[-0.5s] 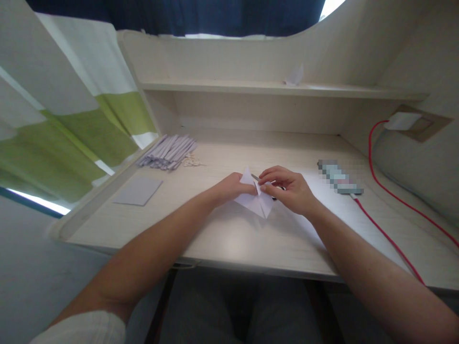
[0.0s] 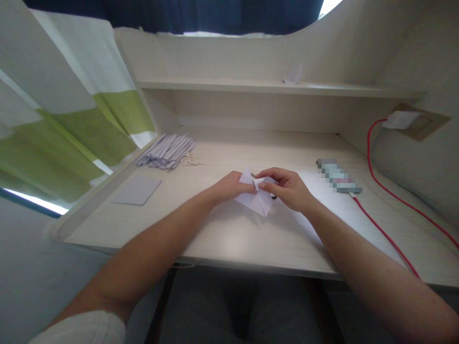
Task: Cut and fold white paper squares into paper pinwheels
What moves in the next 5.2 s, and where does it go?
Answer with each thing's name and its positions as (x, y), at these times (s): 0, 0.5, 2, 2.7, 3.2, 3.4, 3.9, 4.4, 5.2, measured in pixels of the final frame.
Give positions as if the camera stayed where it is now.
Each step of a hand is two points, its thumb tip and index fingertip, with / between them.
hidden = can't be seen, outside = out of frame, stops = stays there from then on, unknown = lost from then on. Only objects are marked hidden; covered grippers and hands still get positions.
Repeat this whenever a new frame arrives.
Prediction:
white paper pinwheel: (255, 192) (255, 192) (255, 189) (254, 181) (256, 182) (257, 183) (260, 183) (265, 183) (266, 182)
left hand: (257, 193)/(254, 191) (258, 192)/(255, 191) (258, 190)/(254, 191) (256, 178)/(252, 182) (261, 182)/(254, 189) (259, 181)/(255, 185) (253, 172)/(257, 170) (261, 173)/(265, 175) (256, 175)/(263, 173)
right hand: (260, 185)/(257, 180) (261, 186)/(258, 180) (260, 185)/(258, 178) (258, 179)/(261, 178) (258, 182)/(259, 185) (261, 180)/(262, 184) (265, 178)/(266, 182) stops

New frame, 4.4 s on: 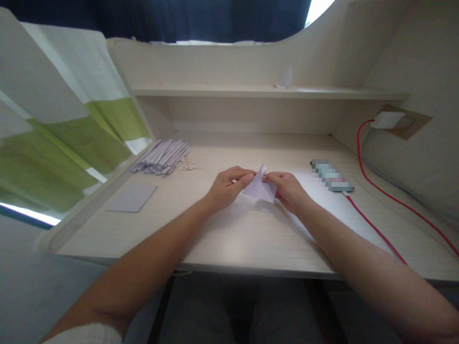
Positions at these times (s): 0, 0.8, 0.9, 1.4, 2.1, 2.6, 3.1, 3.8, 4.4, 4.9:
white paper pinwheel: (260, 185) (260, 184) (260, 183) (262, 183) (256, 181) (255, 181) (254, 181) (253, 184) stops
left hand: (255, 176)/(259, 177) (250, 178)/(257, 176) (246, 177)/(254, 169) (250, 182)/(254, 181) (253, 183)/(255, 185) (253, 183)/(254, 186) (251, 183)/(252, 187) (250, 176)/(238, 160) (247, 178)/(248, 183) (251, 182)/(246, 182)
right hand: (262, 180)/(264, 183) (262, 180)/(262, 183) (263, 179)/(264, 182) (264, 179)/(266, 182) (258, 182)/(259, 186) (257, 183)/(258, 187) (255, 184)/(256, 187) (260, 181)/(262, 184) (260, 184)/(261, 188) (254, 186)/(255, 185)

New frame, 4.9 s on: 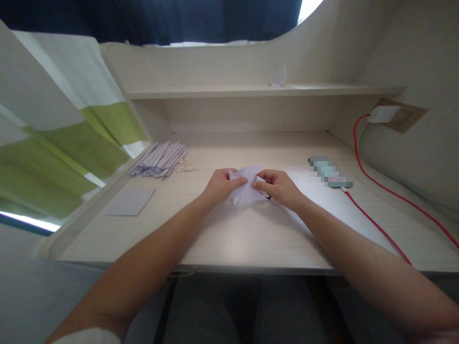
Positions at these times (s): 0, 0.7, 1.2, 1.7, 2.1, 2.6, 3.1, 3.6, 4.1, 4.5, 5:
white paper pinwheel: (247, 184) (250, 185) (255, 183) (253, 182) (253, 181) (256, 179) (254, 180) (254, 180) (255, 178) (259, 180) (254, 182)
left hand: (249, 181)/(244, 181) (241, 176)/(241, 168) (248, 182)/(247, 183) (247, 183)/(247, 186) (250, 178)/(250, 182) (250, 179)/(245, 174) (246, 171)/(248, 168) (249, 179)/(252, 174) (240, 170)/(240, 165) (247, 176)/(248, 177) (248, 183)/(246, 185)
right hand: (252, 185)/(253, 184) (255, 184)/(257, 190) (258, 181)/(259, 186) (255, 182)/(255, 188) (254, 181)/(254, 187) (256, 178)/(257, 182) (255, 180)/(256, 183) (255, 180)/(256, 186) (258, 176)/(259, 180) (258, 180)/(260, 184) (255, 183)/(254, 188)

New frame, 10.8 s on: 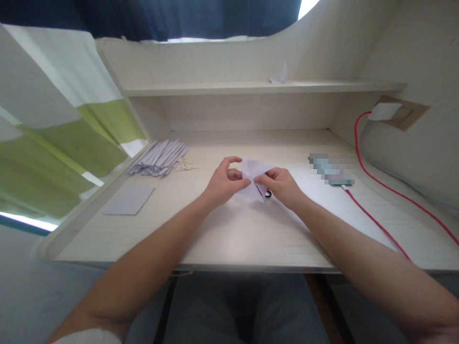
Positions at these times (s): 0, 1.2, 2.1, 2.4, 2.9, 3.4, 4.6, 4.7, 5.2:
white paper pinwheel: (253, 179) (249, 182) (249, 187) (248, 188) (250, 188) (250, 189) (250, 194) stops
left hand: (251, 182)/(244, 163) (245, 180)/(248, 178) (247, 188)/(249, 186) (247, 189)/(248, 187) (247, 188)/(248, 187) (246, 191)/(249, 189) (249, 195)/(250, 194) stops
right hand: (255, 181)/(254, 184) (265, 167)/(264, 167) (264, 178)/(260, 175) (258, 182)/(257, 181) (259, 173)/(256, 175) (265, 180)/(261, 179) (254, 191)/(259, 191) stops

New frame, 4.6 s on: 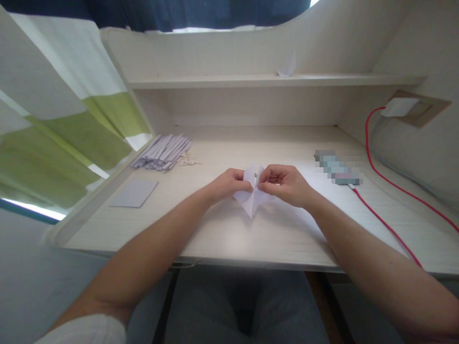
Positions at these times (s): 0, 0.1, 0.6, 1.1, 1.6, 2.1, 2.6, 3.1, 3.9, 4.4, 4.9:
white paper pinwheel: (254, 190) (254, 190) (255, 190) (255, 190) (255, 190) (247, 173) (243, 167) (242, 167) (250, 172) stops
left hand: (252, 191)/(253, 190) (253, 191)/(253, 190) (254, 191)/(253, 191) (255, 192)/(255, 190) (258, 191)/(255, 191) (246, 174)/(246, 173) (243, 167)/(243, 166) (243, 166)/(242, 165) (253, 173)/(252, 173) (253, 175)/(253, 176) (256, 177)/(253, 178)
right hand: (258, 187)/(263, 187) (257, 186)/(262, 186) (256, 185)/(262, 184) (256, 187)/(262, 183) (257, 187)/(262, 184) (270, 169)/(268, 156) (261, 179)/(258, 162) (263, 176)/(260, 162) (257, 176)/(258, 176) (257, 178)/(260, 180) (257, 179)/(260, 181)

